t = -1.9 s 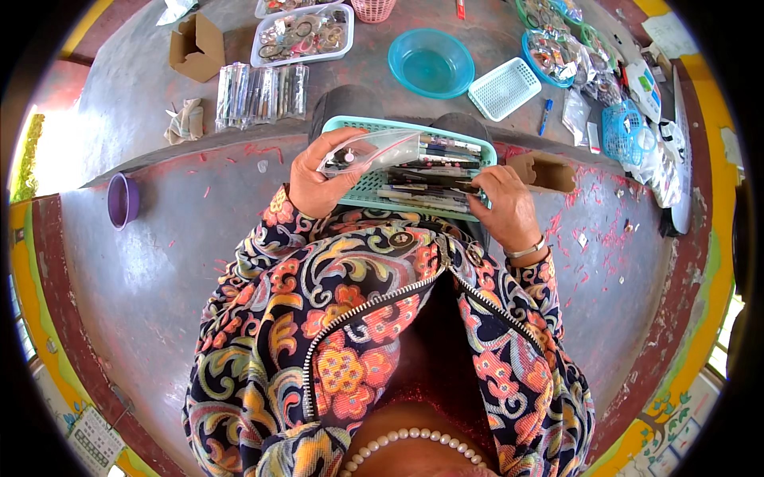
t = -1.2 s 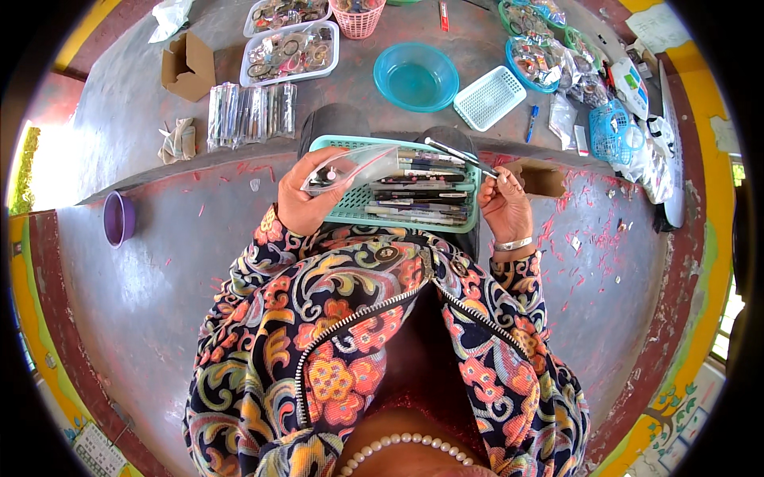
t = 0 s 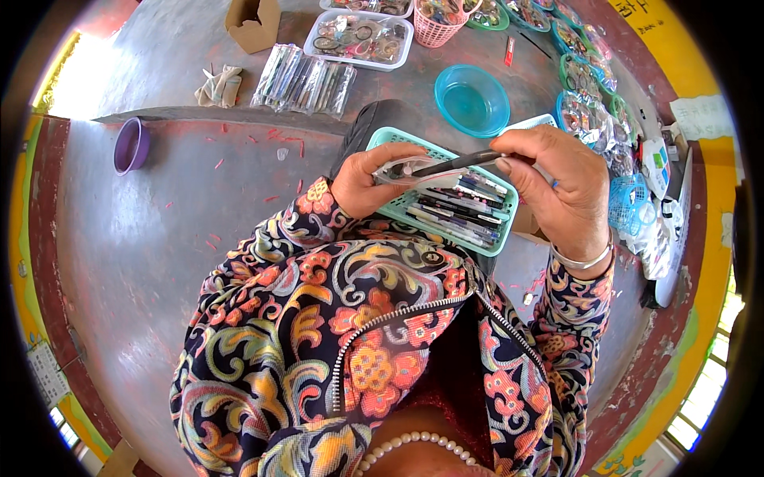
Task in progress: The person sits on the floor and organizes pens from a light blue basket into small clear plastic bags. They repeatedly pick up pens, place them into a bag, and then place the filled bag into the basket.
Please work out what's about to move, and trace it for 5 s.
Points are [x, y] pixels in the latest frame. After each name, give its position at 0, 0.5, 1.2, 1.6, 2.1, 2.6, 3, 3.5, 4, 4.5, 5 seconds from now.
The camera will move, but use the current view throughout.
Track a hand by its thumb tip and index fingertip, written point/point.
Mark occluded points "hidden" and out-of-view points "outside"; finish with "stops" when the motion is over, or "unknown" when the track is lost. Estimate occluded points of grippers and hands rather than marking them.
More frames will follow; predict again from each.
clear zip bag of pens: [412, 172] [406, 171] [402, 168] [409, 170] [410, 170] [406, 165] [406, 167] [408, 171] [413, 174] [413, 173] [393, 170]
black pen: [456, 163] [428, 162] hidden hidden hidden hidden hidden hidden hidden hidden hidden
black pen with pink pattern: hidden hidden hidden hidden [475, 195] [478, 192] [510, 173] [511, 172] [487, 173] [437, 168] [407, 170]
left hand: [410, 185]/[422, 153] [411, 186]/[424, 153] [409, 179]/[419, 147] [406, 178]/[416, 155] [401, 179]/[411, 156] [399, 175]/[409, 152] [399, 175]/[408, 152] [401, 181]/[411, 156] [410, 189]/[419, 157] stops
right hand: [504, 166]/[500, 148] [457, 172]/[446, 153] [431, 163]/[433, 153] [455, 172]/[458, 164] [505, 210]/[506, 196] [509, 209]/[511, 199] [539, 203]/[530, 198] [553, 199]/[550, 187] [540, 181]/[544, 163] [465, 168]/[464, 149] [416, 176]/[420, 162]

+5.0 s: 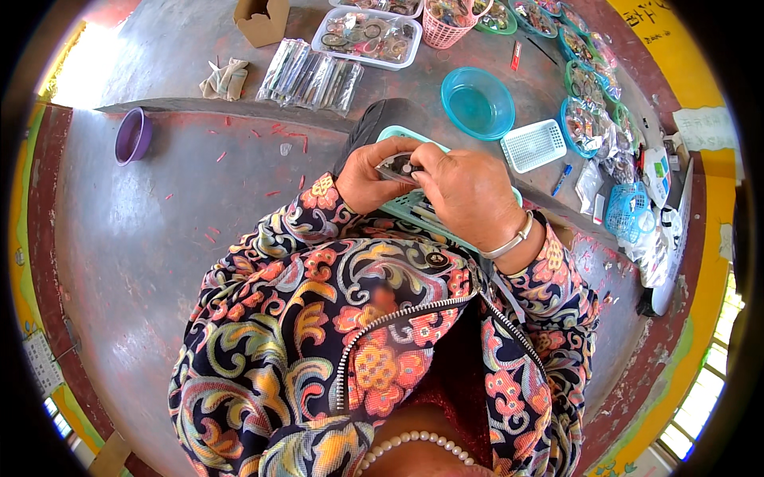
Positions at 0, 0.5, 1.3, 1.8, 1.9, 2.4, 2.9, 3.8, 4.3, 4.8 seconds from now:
clear zip bag of pens: [399, 168] [409, 165] [423, 170] [412, 164] [411, 163] [410, 159] [408, 158] [415, 165] [411, 165] [400, 162]
white printed pen with beige cap: hidden hidden hidden [477, 181] [476, 181] [475, 184] [495, 183] [527, 177] [466, 154] [420, 155]
left hand: [415, 186]/[424, 152] [411, 180]/[421, 147] [403, 181]/[423, 159] [402, 179]/[416, 145] [401, 176]/[413, 143] [403, 174]/[411, 139] [400, 171]/[408, 137] [402, 177]/[419, 144] stops
right hand: [422, 175]/[426, 161] [454, 188]/[453, 179] [482, 180]/[487, 167] [502, 198]/[505, 190] [500, 200]/[505, 192] [494, 202]/[501, 197] [517, 198]/[517, 193] [571, 200]/[567, 188] [514, 162]/[515, 142] [429, 155]/[435, 146]

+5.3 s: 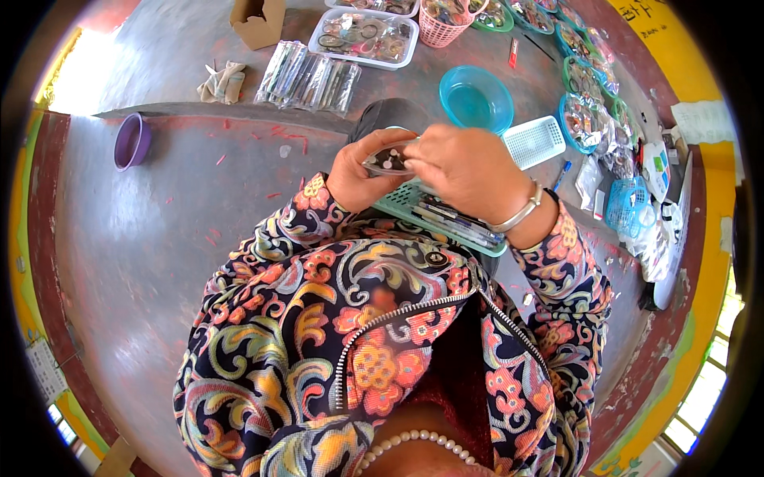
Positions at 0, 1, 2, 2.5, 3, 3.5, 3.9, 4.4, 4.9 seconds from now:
clear zip bag of pens: [389, 161] [404, 158] [404, 161] [407, 169] [399, 166] [387, 166] [406, 164] [398, 153] [399, 153]
cream pen: hidden [460, 188] [500, 180] [477, 160] [420, 165] hidden hidden hidden hidden
white and grey pen: hidden hidden hidden hidden hidden hidden hidden [456, 196] [473, 193]
left hand: [407, 176]/[412, 136] [400, 170]/[405, 136] [398, 175]/[407, 140] [403, 182]/[416, 145] [408, 187]/[416, 146] [409, 186]/[415, 143] [401, 181]/[411, 141] [394, 168]/[397, 130] [396, 167]/[399, 129]
right hand: [420, 160]/[420, 157] [491, 204]/[493, 197] [545, 192]/[541, 187] [527, 168]/[531, 152] [439, 160]/[435, 151] [409, 169]/[415, 166] [491, 155]/[484, 153] [479, 216]/[482, 205] [502, 202]/[500, 201]

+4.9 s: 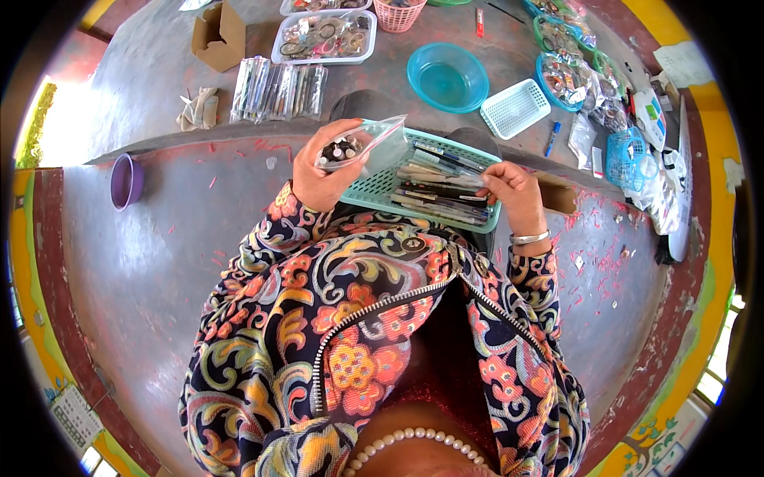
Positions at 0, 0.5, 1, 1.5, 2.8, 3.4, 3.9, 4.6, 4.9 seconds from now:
clear zip bag of pens: [362, 145] [365, 149] [368, 154] [375, 160] [359, 159] [364, 152] [363, 150] [368, 156] [371, 156]
white and grey pen: [454, 172] [494, 161] [482, 155] [416, 138] hidden hidden hidden hidden hidden
pale pink pen: hidden hidden hidden hidden hidden [429, 181] [443, 183] [492, 161] [475, 155]
left hand: [362, 160]/[357, 122] [363, 162]/[360, 124] [369, 170]/[368, 130] [372, 175]/[374, 135] [366, 168]/[365, 129] [367, 169]/[364, 132] [365, 165]/[359, 128] [366, 169]/[363, 131] [371, 172]/[371, 133]
right hand: [486, 176]/[483, 175] [520, 164]/[510, 163] [537, 148]/[528, 144] [458, 127]/[461, 114] [412, 145]/[403, 135] [457, 183]/[461, 179] [472, 191]/[471, 183] [536, 162]/[520, 154] [540, 138]/[530, 125]

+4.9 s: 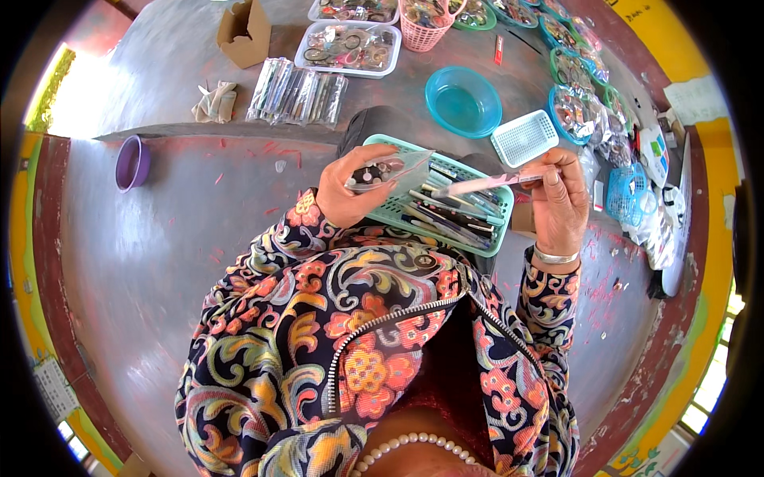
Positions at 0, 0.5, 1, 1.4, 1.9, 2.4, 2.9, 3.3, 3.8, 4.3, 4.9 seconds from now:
pale pink pen: [489, 182] [448, 159] [405, 167] hidden hidden hidden hidden hidden hidden hidden hidden
clear pen with blue band: hidden hidden hidden hidden hidden hidden [459, 179] [458, 184] [464, 174] [506, 156] [466, 170]
right hand: [551, 172]/[543, 159] [475, 158]/[482, 139] [409, 168]/[415, 156] [403, 171]/[405, 170] [424, 155]/[426, 138] [456, 156]/[456, 150] [490, 191]/[488, 187] [485, 204]/[490, 197] [493, 205]/[495, 196] [513, 194]/[506, 190] [521, 182]/[525, 171]

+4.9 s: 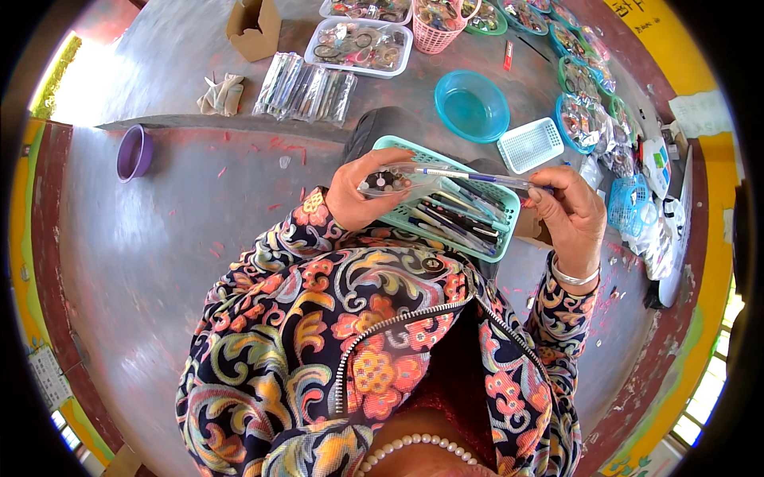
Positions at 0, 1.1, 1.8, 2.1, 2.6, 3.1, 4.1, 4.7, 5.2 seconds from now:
clear pen with blue band: [477, 176] [409, 172] hidden hidden hidden hidden hidden hidden hidden
mint green pen: hidden hidden hidden hidden hidden [479, 190] [476, 177] [508, 187] [499, 167]
left hand: [401, 195]/[407, 154] [404, 193]/[409, 151] [399, 188]/[411, 160] [393, 188]/[407, 162] [393, 189]/[410, 160] [397, 189]/[408, 165] [397, 189]/[406, 161] [398, 189]/[407, 162] [404, 196]/[417, 167]
right hand: [531, 191]/[535, 180] [423, 172]/[423, 169] [441, 159]/[444, 158] [437, 158]/[441, 156] [445, 160]/[447, 159] [467, 161]/[466, 161] [495, 201]/[492, 193] [517, 207]/[498, 202] [537, 191]/[543, 173]

